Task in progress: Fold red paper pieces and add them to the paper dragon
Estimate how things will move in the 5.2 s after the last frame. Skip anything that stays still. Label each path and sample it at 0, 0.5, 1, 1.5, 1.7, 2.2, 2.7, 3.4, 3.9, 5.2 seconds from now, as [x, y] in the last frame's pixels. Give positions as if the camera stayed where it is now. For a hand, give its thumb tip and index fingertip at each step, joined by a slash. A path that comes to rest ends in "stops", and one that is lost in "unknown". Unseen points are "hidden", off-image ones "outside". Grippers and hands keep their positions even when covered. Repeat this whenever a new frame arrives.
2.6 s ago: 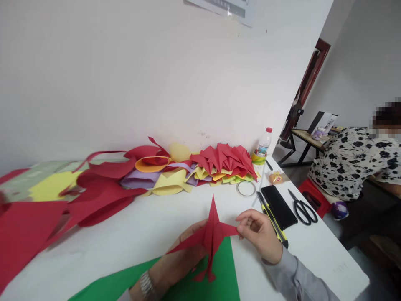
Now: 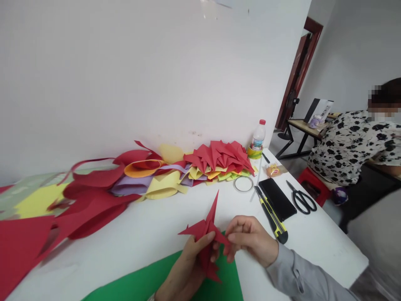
red origami dragon: [207, 235] [210, 236] [210, 254] [212, 256] [213, 257] [209, 254] [208, 252] [206, 252] [205, 249] [206, 245]
left hand: [217, 231]/[215, 244] [217, 232]/[218, 234] [219, 239]/[220, 239] [225, 240]/[228, 246] [228, 241]/[232, 249] [226, 242]/[221, 248] [223, 242]/[219, 247] [222, 240]/[218, 244] [219, 236]/[215, 237] [221, 234]/[220, 243]
right hand: [228, 237]/[228, 236] [222, 239]/[227, 236] [233, 237]/[223, 238] [228, 237]/[230, 237] [228, 240]/[228, 228] [226, 242]/[228, 243] [230, 236]/[229, 240] [229, 236]/[226, 237] [233, 228]/[236, 226] [227, 233]/[233, 234]

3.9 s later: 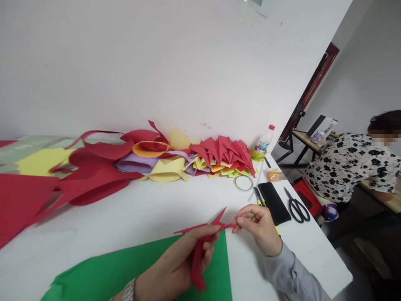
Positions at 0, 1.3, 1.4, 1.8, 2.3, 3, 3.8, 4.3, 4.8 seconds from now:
red origami dragon: [205, 237] [205, 234] [205, 232] [204, 229] [204, 227] [211, 224] [211, 224] [211, 224] [203, 217]
left hand: [218, 228]/[215, 228] [220, 226]/[218, 234] [220, 226]/[217, 235] [220, 224]/[214, 235] [222, 222]/[211, 235] [229, 225]/[217, 242] [229, 231]/[220, 240] [229, 231]/[218, 239] [222, 219]/[208, 239]
right hand: [236, 221]/[237, 220] [229, 225]/[232, 227] [228, 224]/[232, 228] [229, 222]/[232, 226] [229, 224]/[231, 223] [226, 234]/[227, 222] [225, 237]/[226, 226] [226, 237]/[227, 227] [229, 236]/[234, 207]

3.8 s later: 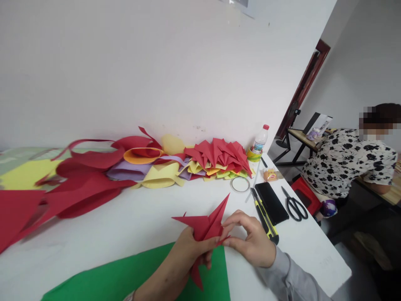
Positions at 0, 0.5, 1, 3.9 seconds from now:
red origami dragon: [206, 229] [206, 229] [197, 223] [221, 229]
left hand: [224, 234]/[216, 244] [225, 235]/[214, 244] [217, 224]/[204, 244] [221, 238]/[216, 234]
right hand: [220, 242]/[221, 231] [221, 242]/[222, 231] [224, 241]/[229, 210] [218, 231]/[216, 225]

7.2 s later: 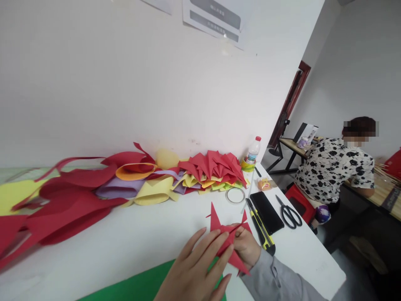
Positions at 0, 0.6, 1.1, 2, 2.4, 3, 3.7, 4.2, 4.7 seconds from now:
red origami dragon: [226, 237] [223, 237] [238, 214] [233, 215] [225, 225] [225, 226] [219, 232] [223, 223] [224, 221]
left hand: [232, 272]/[236, 250] [222, 270]/[235, 263] [207, 264]/[220, 266] [205, 243]/[209, 243] [204, 236]/[205, 227] [206, 240]/[204, 233] [204, 234]/[202, 230] unknown
right hand: [220, 250]/[225, 231] [218, 250]/[220, 238] [235, 219]/[241, 215] [232, 223]/[240, 220] [223, 232]/[228, 224] [226, 227]/[228, 221] [227, 231]/[220, 232] [227, 227]/[221, 223] [228, 229]/[221, 223]

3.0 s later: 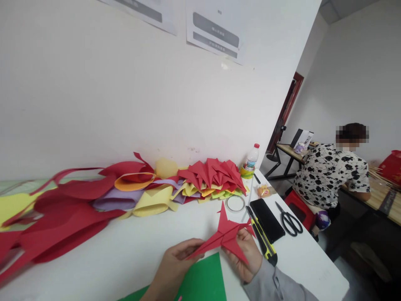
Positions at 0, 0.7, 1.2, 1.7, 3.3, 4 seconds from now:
red origami dragon: [227, 235] [220, 242] [225, 233] [226, 230] [212, 170] hidden
right hand: [228, 237]/[230, 231] [229, 240]/[222, 242] [228, 237]/[223, 233] [230, 239]/[223, 233] [224, 165]/[220, 164] [211, 286]/[207, 298]

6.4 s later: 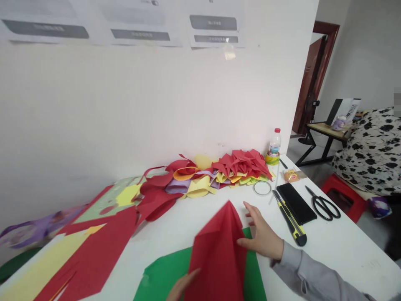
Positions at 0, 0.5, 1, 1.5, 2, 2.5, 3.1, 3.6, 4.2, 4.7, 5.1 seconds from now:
creased red paper sheet: [218, 255] [235, 268] [237, 264] [237, 268] [230, 266] [230, 268] [237, 271] [225, 268] [245, 269] [248, 261] [245, 259]
right hand: [237, 244]/[244, 203] [243, 234]/[240, 214] [248, 228]/[246, 213] [240, 231]/[246, 234] [254, 217]/[251, 218] [235, 237]/[231, 222] [241, 230]/[244, 206] [242, 230]/[246, 205] [242, 223]/[239, 208] [244, 216]/[241, 207] [238, 252]/[235, 222]

